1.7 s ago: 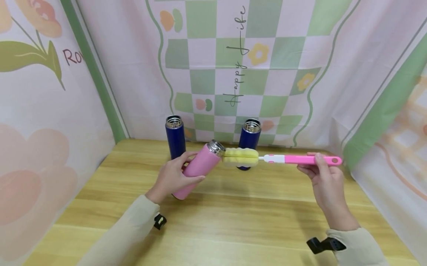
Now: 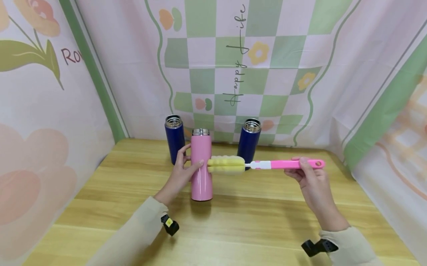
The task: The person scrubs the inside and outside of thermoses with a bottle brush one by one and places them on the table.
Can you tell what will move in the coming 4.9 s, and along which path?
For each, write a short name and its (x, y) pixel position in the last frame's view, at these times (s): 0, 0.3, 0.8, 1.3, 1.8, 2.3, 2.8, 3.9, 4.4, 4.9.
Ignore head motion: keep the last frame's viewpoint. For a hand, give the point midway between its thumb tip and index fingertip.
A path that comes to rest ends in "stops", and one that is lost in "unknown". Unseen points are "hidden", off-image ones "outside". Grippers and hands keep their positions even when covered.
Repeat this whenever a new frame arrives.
pink thermos: (202, 165) (201, 162) (199, 161) (203, 167) (205, 172) (206, 171) (208, 171) (202, 162) stops
bottle brush with pink handle and yellow sponge: (267, 165) (266, 170) (267, 179) (267, 174) (273, 160) (279, 153) (278, 153) (268, 172) (268, 180) (266, 177)
left hand: (205, 152) (203, 150) (200, 148) (204, 153) (212, 161) (214, 162) (213, 160) (203, 153) stops
right hand: (305, 160) (302, 164) (303, 167) (305, 163) (312, 156) (317, 153) (316, 154) (306, 164) stops

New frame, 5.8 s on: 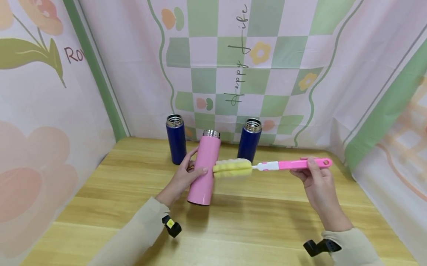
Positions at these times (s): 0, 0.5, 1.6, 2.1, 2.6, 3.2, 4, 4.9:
bottle brush with pink handle and yellow sponge: (273, 166) (278, 156) (274, 155) (269, 168) (270, 180) (269, 176) (270, 158) (272, 152)
right hand: (313, 160) (318, 155) (313, 157) (308, 163) (308, 168) (306, 165) (309, 153) (311, 153)

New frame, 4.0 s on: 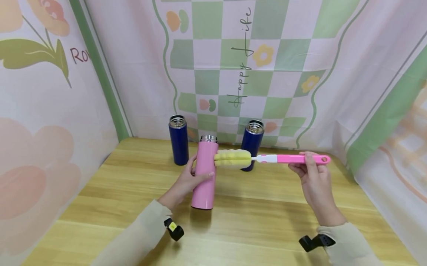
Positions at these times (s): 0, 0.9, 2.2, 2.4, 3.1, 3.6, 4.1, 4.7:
pink thermos: (206, 172) (207, 168) (204, 161) (203, 161) (204, 165) (208, 169) stops
bottle brush with pink handle and yellow sponge: (272, 159) (274, 154) (272, 177) (272, 179) (271, 172) (275, 162) (277, 157) (278, 153)
left hand: (214, 161) (212, 157) (205, 151) (205, 151) (210, 156) (213, 159) (216, 161) (217, 160)
right hand: (312, 155) (313, 154) (312, 165) (312, 166) (309, 163) (314, 158) stops

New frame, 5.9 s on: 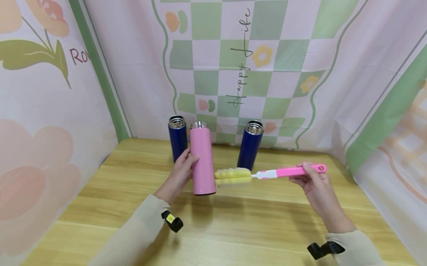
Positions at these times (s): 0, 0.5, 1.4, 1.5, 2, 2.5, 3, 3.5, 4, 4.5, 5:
pink thermos: (202, 159) (201, 155) (206, 156) (206, 157) (204, 158) (203, 157) (205, 155) (206, 156) (208, 158) (210, 155) (212, 150)
bottle brush with pink handle and yellow sponge: (271, 174) (273, 180) (249, 187) (249, 187) (258, 185) (259, 185) (249, 186) (253, 185) (260, 187) (262, 188) (267, 187)
left hand: (206, 150) (204, 147) (208, 147) (209, 148) (206, 150) (205, 149) (207, 148) (208, 149) (211, 150) (220, 153) (221, 150)
right hand: (309, 166) (310, 169) (286, 173) (284, 174) (294, 173) (297, 173) (285, 174) (288, 173) (295, 175) (296, 177) (301, 177)

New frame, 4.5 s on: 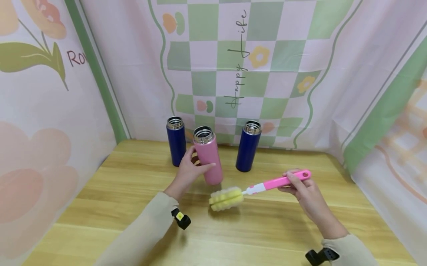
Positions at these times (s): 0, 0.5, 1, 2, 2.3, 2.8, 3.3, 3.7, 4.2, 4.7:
pink thermos: (208, 155) (211, 150) (212, 149) (214, 145) stops
bottle brush with pink handle and yellow sponge: (260, 188) (265, 187) (267, 187) (268, 187) (269, 187) (276, 185) (282, 184) (290, 185) (296, 187) (297, 188)
left hand: (218, 153) (219, 150) (220, 147) (222, 144) (222, 143) (221, 142) (225, 147) (244, 151) (253, 147) (254, 148)
right hand: (294, 176) (298, 176) (301, 176) (302, 177) (303, 176) (310, 175) (316, 175) (323, 175) (330, 178) (331, 179)

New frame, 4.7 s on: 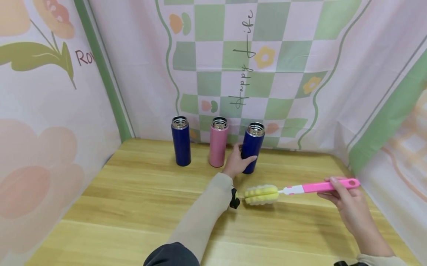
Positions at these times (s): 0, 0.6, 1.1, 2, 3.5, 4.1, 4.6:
bottle brush with pink handle and yellow sponge: (302, 189) (304, 187) (305, 179) (316, 167) (297, 171) (287, 171) (271, 175)
dark blue thermos: (252, 148) (248, 153) (244, 154) (226, 161) (224, 174) (228, 174) (242, 180)
left hand: (258, 149) (256, 154) (249, 158) (228, 166) (226, 175) (229, 176) (241, 181)
right hand: (336, 181) (341, 178) (342, 175) (365, 167) (339, 167) (327, 167) (296, 170)

